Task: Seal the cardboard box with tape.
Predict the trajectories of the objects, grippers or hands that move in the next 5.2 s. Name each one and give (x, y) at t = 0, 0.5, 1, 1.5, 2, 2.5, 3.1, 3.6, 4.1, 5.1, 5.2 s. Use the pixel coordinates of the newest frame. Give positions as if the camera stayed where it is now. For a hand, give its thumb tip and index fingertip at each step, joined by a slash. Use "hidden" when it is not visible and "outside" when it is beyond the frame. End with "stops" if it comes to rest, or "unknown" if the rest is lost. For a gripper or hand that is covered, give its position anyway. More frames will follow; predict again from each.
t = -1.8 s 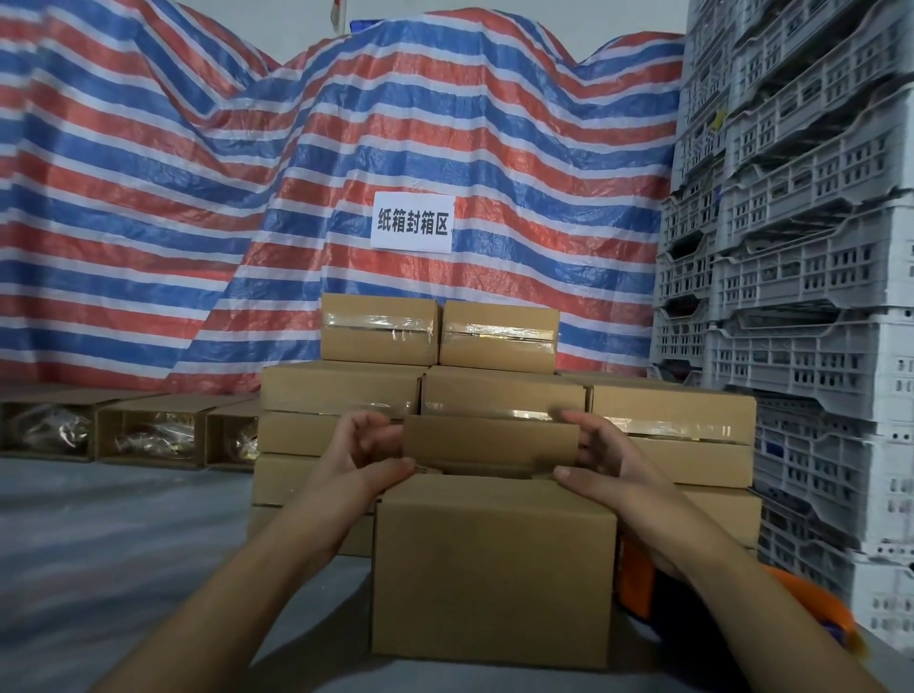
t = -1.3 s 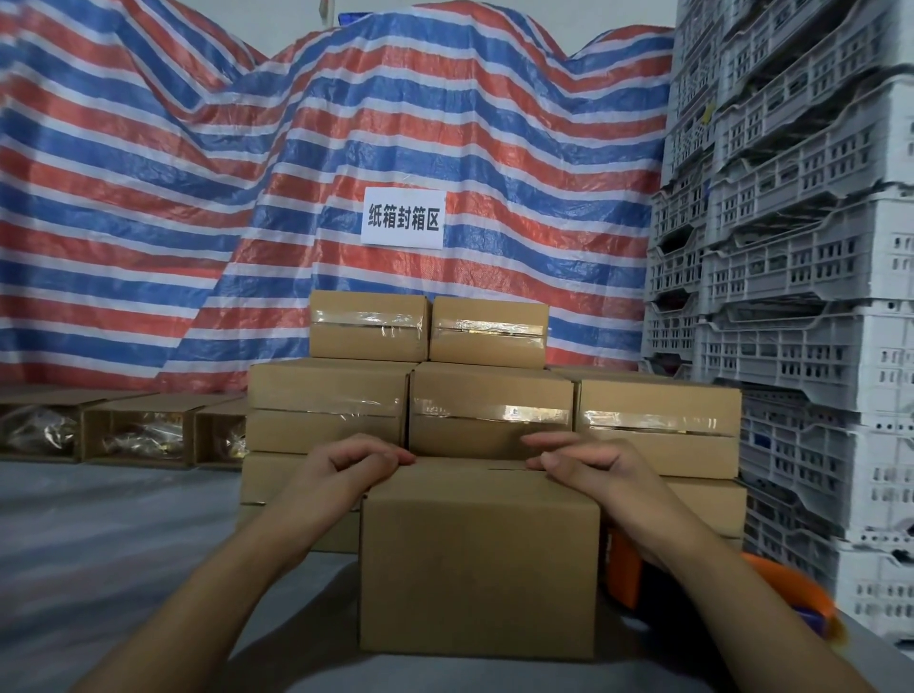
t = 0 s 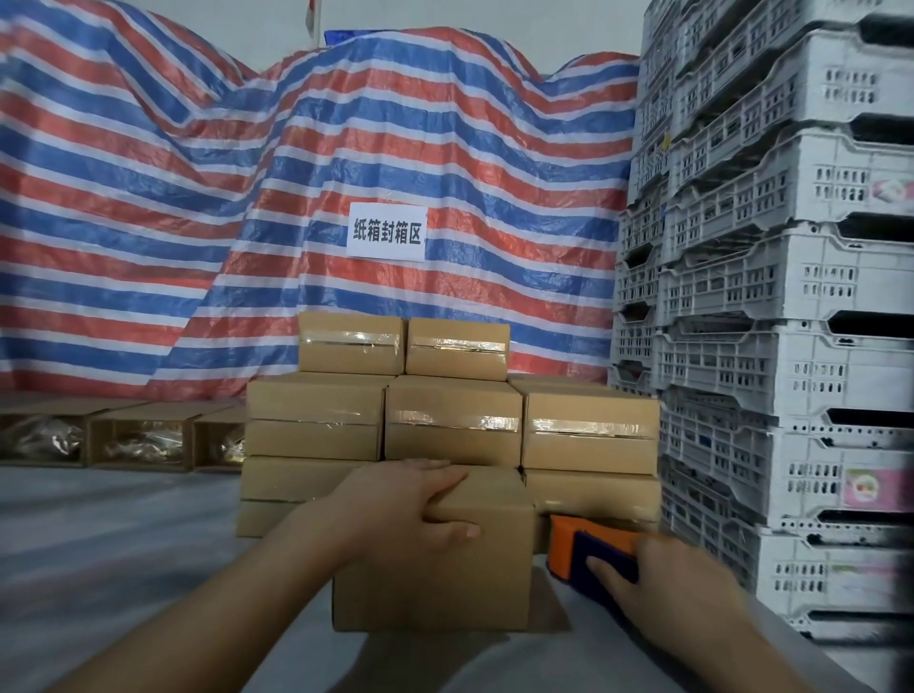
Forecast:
orange and blue tape dispenser: (628, 572) (587, 446) (490, 414) (482, 415) (488, 423) (459, 440) (449, 448) (452, 447) (457, 444) (562, 454) (565, 452)
left hand: (477, 529)/(470, 459) (434, 436)/(456, 468) (377, 386)/(432, 440) (410, 397)/(420, 404) (364, 422)/(372, 430) (317, 468)/(320, 470) (332, 511)/(343, 522) (315, 475)/(323, 502) (367, 471)/(359, 504) (477, 516)/(459, 472) (472, 515)/(457, 467)
right hand: (582, 548)/(632, 576) (598, 384)/(601, 452) (478, 354)/(481, 385) (469, 356)/(472, 389) (469, 364)/(475, 395) (418, 384)/(438, 418) (408, 392)/(430, 423) (413, 392)/(435, 422) (421, 393)/(441, 423) (506, 410)/(537, 433) (515, 407)/(544, 432)

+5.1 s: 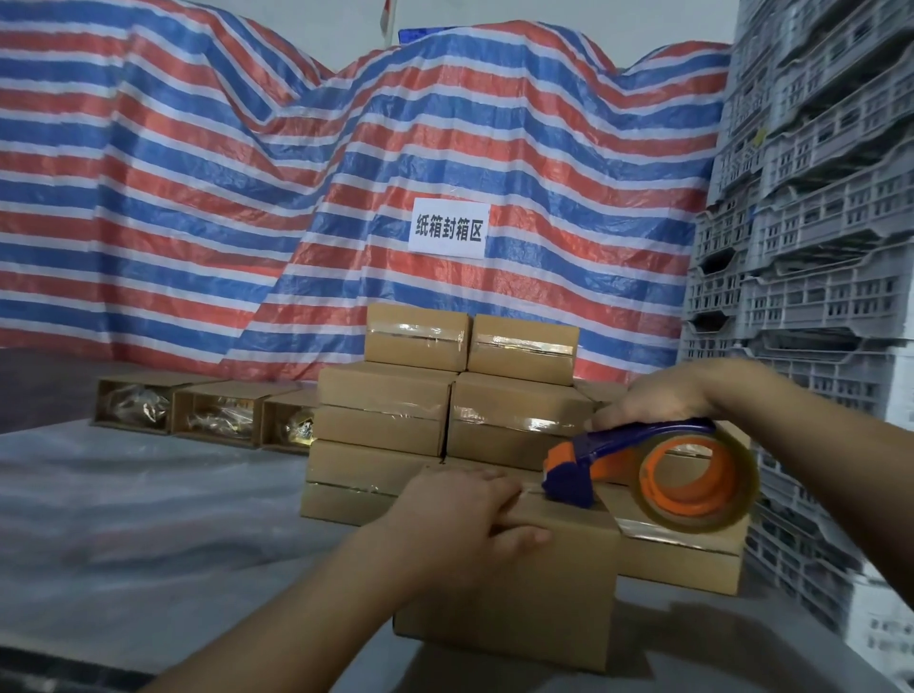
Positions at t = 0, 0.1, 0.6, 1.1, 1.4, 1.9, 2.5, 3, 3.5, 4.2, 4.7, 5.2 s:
brown cardboard box: (507, 572) (506, 569) (506, 571) (504, 564) (503, 565) (501, 566) (502, 567) (500, 568) (498, 566) (717, 295) (661, 336) (631, 365)
orange and blue tape dispenser: (654, 472) (658, 471) (718, 507) (788, 507) (730, 533) (716, 606) (761, 612) stops
left hand: (549, 528)/(527, 478) (544, 526)/(526, 472) (581, 522)/(526, 497) (633, 548)/(596, 484) (633, 545)/(615, 480) (636, 547)/(612, 483) (631, 573)/(597, 471) (558, 449)/(529, 393) (435, 515)/(432, 492) (684, 336)/(638, 221) (645, 325)/(606, 307) (622, 341)/(586, 337)
right hand: (580, 418)/(613, 445) (589, 415)/(621, 444) (642, 439)/(671, 478) (699, 440)/(743, 485) (651, 478)/(693, 471) (666, 559)/(740, 615) (576, 405)/(548, 418) (615, 442)/(567, 449) (535, 551)/(588, 486) (767, 254)/(761, 295) (694, 315)/(694, 328) (673, 330)/(659, 351)

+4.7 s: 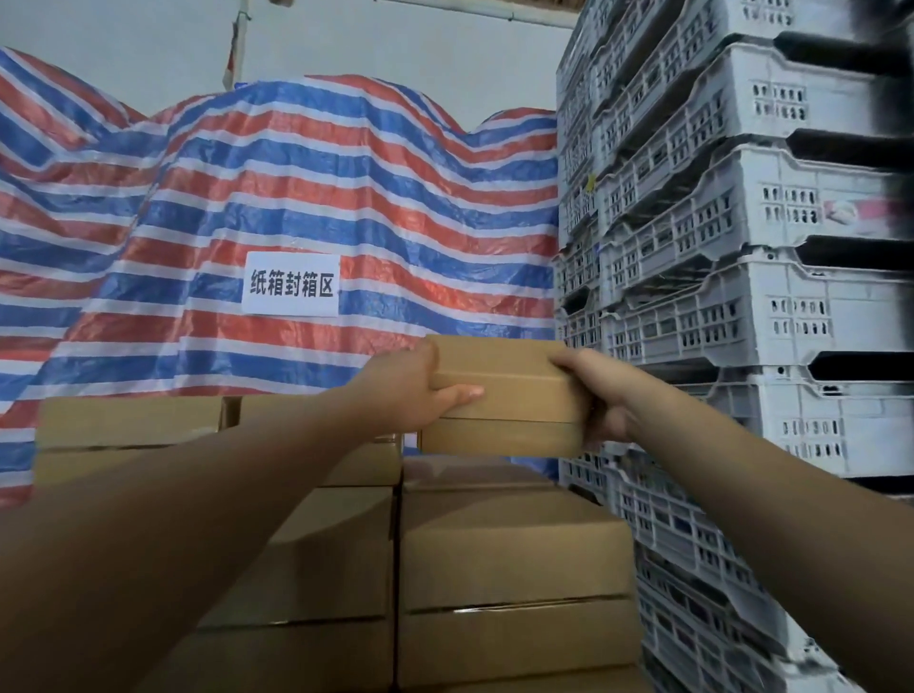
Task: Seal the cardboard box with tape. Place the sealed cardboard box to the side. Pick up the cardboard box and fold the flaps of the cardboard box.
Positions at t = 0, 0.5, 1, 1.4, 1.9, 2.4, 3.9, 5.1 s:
brown cardboard box: (506, 397) (484, 438) (481, 437) stops
left hand: (480, 385)/(435, 364) (463, 408)/(421, 406) (433, 352)/(412, 380) (346, 285)/(285, 347) outside outside outside outside
right hand: (544, 363)/(546, 380) (527, 384)/(517, 412) (541, 368)/(551, 387) (485, 283)/(507, 304) (286, 250)/(261, 287) outside outside outside

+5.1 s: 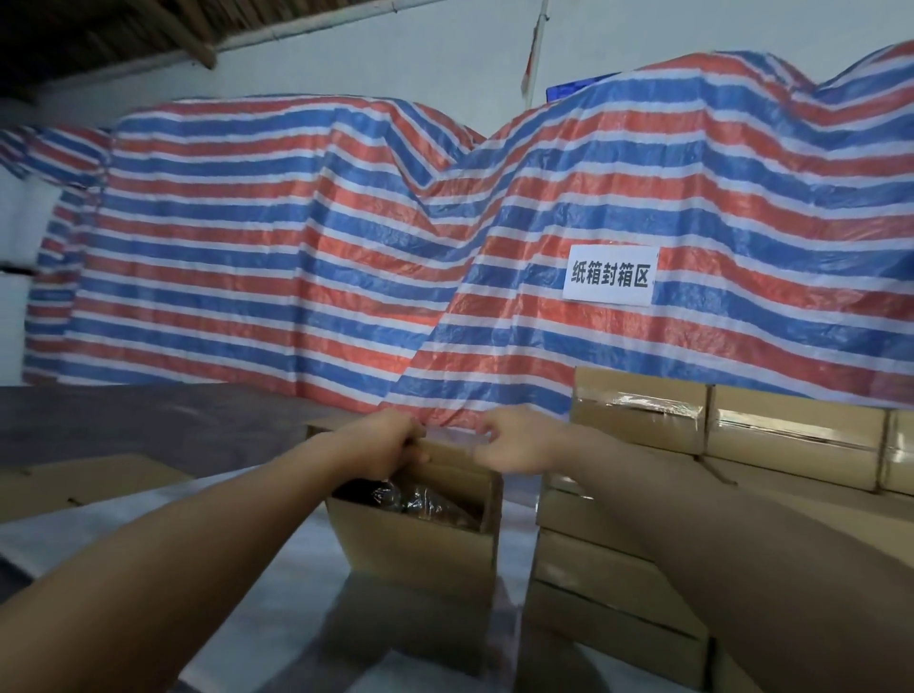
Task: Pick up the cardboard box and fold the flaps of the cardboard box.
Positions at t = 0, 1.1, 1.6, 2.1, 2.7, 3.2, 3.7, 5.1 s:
brown cardboard box with bagged goods: (414, 507) outside outside outside outside outside outside outside
left hand: (425, 453)/(416, 462) (749, 540)/(761, 565) unknown
right hand: (470, 451)/(469, 442) outside/(904, 606) unknown

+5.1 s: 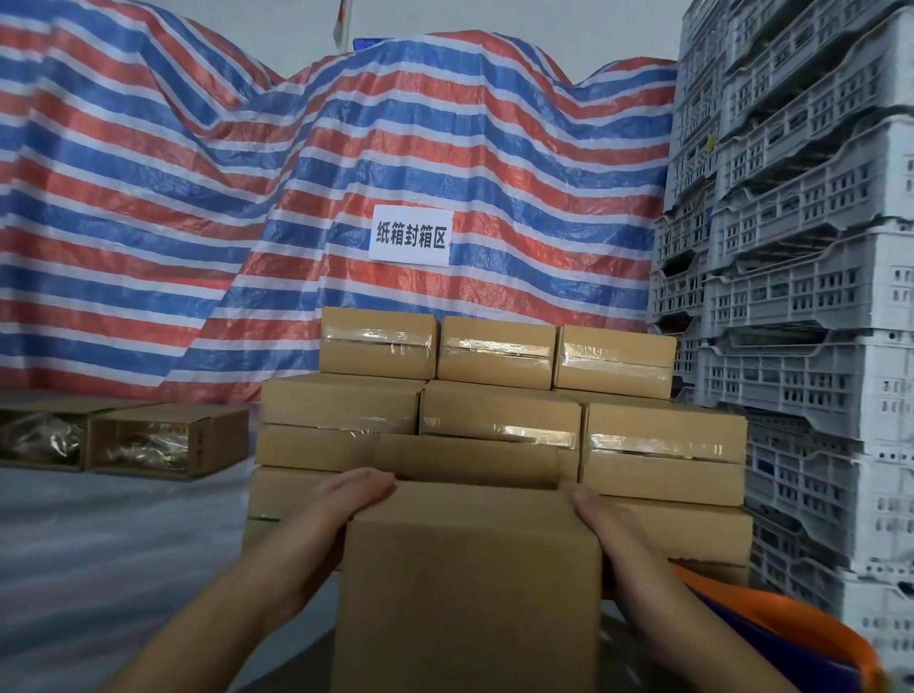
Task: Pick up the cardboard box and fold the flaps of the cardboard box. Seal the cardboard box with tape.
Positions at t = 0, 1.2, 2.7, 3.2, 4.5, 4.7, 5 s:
orange and blue tape dispenser: (778, 636) (778, 636) (780, 665) (586, 389) (562, 427) (543, 443) (505, 455)
brown cardboard box with bagged goods: (468, 589) (469, 596) (466, 606) (469, 616) (476, 614) stops
left hand: (398, 483)/(422, 500) (392, 497)/(400, 500) (546, 558)/(516, 479) (452, 410)/(484, 459) (389, 444)/(398, 441) (382, 444)/(390, 439) (353, 458)/(348, 468)
right hand: (549, 479)/(532, 491) (561, 507)/(529, 504) (678, 595)/(751, 642) (568, 329)/(555, 376) (522, 369)/(532, 410) (502, 378)/(513, 415) (466, 395)/(490, 432)

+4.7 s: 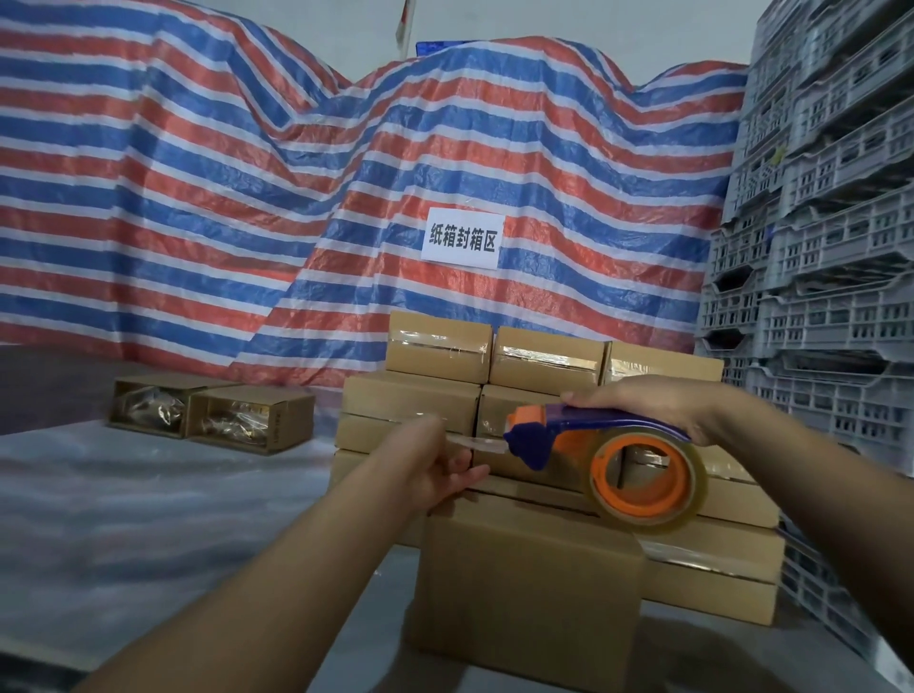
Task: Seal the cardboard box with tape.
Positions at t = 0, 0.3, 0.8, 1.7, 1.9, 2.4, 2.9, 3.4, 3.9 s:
orange and blue tape dispenser: (610, 462) (586, 467) (576, 472) (579, 470) (579, 468) (706, 514) (713, 516) (755, 565) (771, 615)
left hand: (451, 442)/(456, 438) (427, 451)/(421, 460) (430, 477)/(421, 489) (458, 470)/(453, 495) (454, 477)/(446, 504) (451, 482)/(443, 499) (595, 555)/(564, 494) (656, 583)/(629, 495) (651, 587)/(631, 504)
right hand: (559, 394)/(565, 427) (526, 406)/(544, 439) (511, 410)/(545, 445) (514, 410)/(540, 443) (519, 411)/(544, 448) (628, 446)/(668, 484) (640, 450)/(665, 490) (677, 483)/(703, 523) (674, 556)/(736, 554)

